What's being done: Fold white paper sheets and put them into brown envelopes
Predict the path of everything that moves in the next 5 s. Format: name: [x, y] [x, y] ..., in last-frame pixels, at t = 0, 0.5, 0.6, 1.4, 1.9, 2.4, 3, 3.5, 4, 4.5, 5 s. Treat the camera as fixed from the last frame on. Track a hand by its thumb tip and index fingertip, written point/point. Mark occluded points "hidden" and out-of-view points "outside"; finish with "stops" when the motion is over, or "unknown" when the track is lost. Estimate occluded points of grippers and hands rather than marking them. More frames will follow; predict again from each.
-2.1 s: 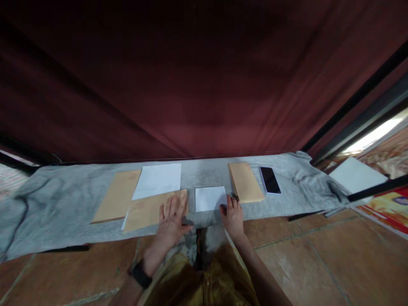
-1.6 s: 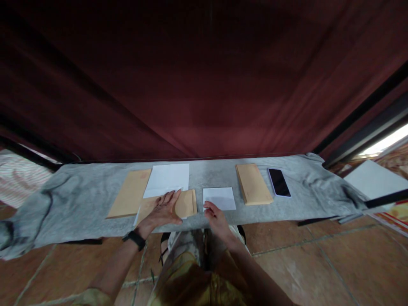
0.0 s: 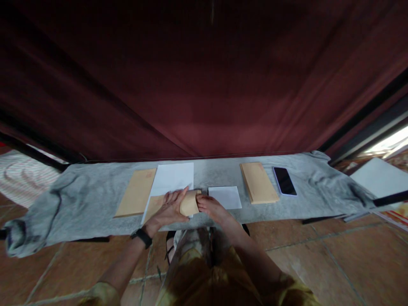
folded white paper: [224, 198] [224, 198] [224, 198] [222, 197] [225, 194] [217, 200] [214, 197] [212, 196] [211, 200] [209, 201] [207, 202]
right hand: [197, 200]/[195, 200] [238, 203]/[241, 199] [235, 202]/[241, 199] [231, 200]/[234, 197] [235, 200]/[234, 198] [226, 204]/[224, 205] [227, 201]/[225, 204] [223, 200]/[220, 201] [220, 201]/[217, 203] [212, 205]/[210, 210] [211, 205]/[208, 207]

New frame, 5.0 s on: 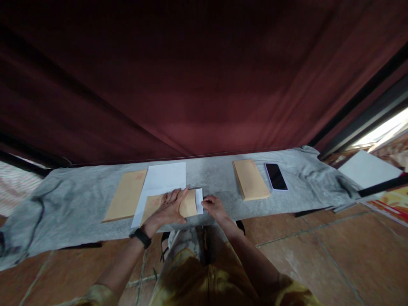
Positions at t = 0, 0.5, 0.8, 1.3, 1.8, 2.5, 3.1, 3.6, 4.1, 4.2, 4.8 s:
brown envelope: [171, 206] [174, 205] [174, 205] [174, 206] [174, 207] [174, 207] [173, 208] [197, 175] [213, 182] stops
left hand: [183, 222]/[186, 189] [184, 222]/[188, 190] [185, 222]/[188, 190] [184, 222]/[189, 192] [190, 220]/[192, 199] [192, 221]/[194, 202] [191, 220]/[194, 204] [187, 220]/[189, 203] [205, 215]/[209, 203] [205, 213]/[209, 203] [208, 208]/[210, 204]
right hand: [203, 204]/[200, 207] [199, 207]/[197, 209] [198, 207]/[197, 209] [197, 207]/[197, 208] [195, 208]/[196, 209] [203, 201]/[201, 203] [192, 188]/[195, 186] [216, 189]/[220, 192] [223, 200]/[223, 195] [225, 202]/[224, 196] [223, 207]/[220, 204]

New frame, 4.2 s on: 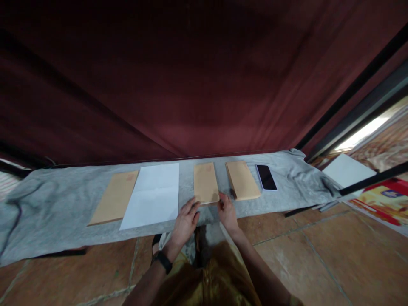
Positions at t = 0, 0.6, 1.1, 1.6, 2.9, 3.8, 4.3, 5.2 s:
left hand: [198, 214]/[201, 204] [200, 209]/[202, 205] [198, 209]/[201, 206] [199, 215]/[201, 210] [213, 227]/[214, 211] [212, 227]/[212, 211] [213, 226]/[211, 210] [204, 225]/[204, 210]
right hand: [217, 202]/[216, 197] [215, 207]/[213, 205] [216, 204]/[213, 204] [217, 210]/[214, 208] [216, 206]/[214, 204] [214, 220]/[210, 208] [213, 220]/[209, 208] [219, 219]/[217, 207]

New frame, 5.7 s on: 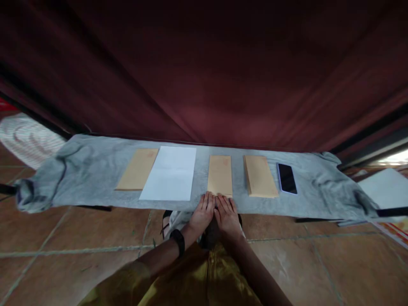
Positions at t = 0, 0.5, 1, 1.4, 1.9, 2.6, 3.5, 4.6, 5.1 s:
left hand: [209, 211]/[216, 198] [207, 211]/[214, 196] [223, 213]/[225, 198] [214, 211]/[219, 198] [216, 212]/[213, 197] [217, 207]/[220, 195] [203, 187]/[205, 189] stops
right hand: [217, 210]/[216, 198] [228, 208]/[226, 196] [228, 208]/[227, 197] [219, 207]/[218, 195] [226, 207]/[225, 195] stops

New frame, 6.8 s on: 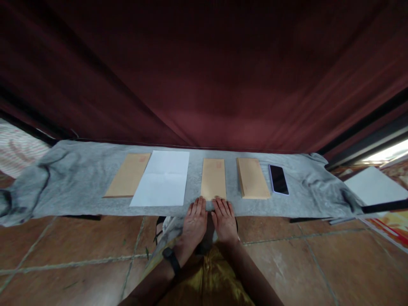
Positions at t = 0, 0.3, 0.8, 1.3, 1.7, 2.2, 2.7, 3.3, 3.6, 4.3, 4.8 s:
left hand: [202, 215]/[205, 202] [211, 214]/[207, 200] [215, 220]/[212, 202] [206, 204]/[205, 196] [206, 199]/[203, 194] [213, 194]/[208, 199] unknown
right hand: [214, 213]/[212, 201] [219, 213]/[218, 201] [219, 215]/[217, 202] [220, 214]/[218, 201] [219, 213]/[218, 201] [218, 205]/[216, 193] [219, 201]/[220, 206] [219, 203]/[216, 208] [216, 214]/[213, 203] [222, 215]/[219, 202] [231, 215]/[227, 203]

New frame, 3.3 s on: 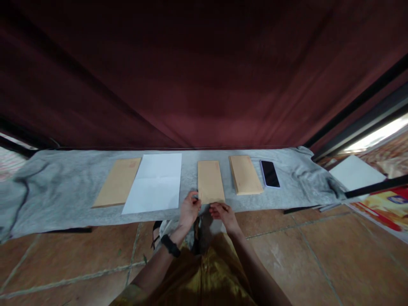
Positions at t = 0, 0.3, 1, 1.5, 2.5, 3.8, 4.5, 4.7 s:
left hand: [201, 201]/[200, 196] [201, 201]/[201, 198] [210, 218]/[210, 204] [208, 219]/[206, 204] [210, 220]/[210, 205] [206, 220]/[206, 205] [202, 203]/[205, 200] [202, 202]/[205, 201]
right hand: [214, 202]/[211, 207] [212, 213]/[208, 202] [218, 213]/[214, 201] [226, 213]/[222, 201] [223, 213]/[219, 200] [220, 211]/[218, 198] [224, 199]/[223, 195] [224, 199]/[223, 195]

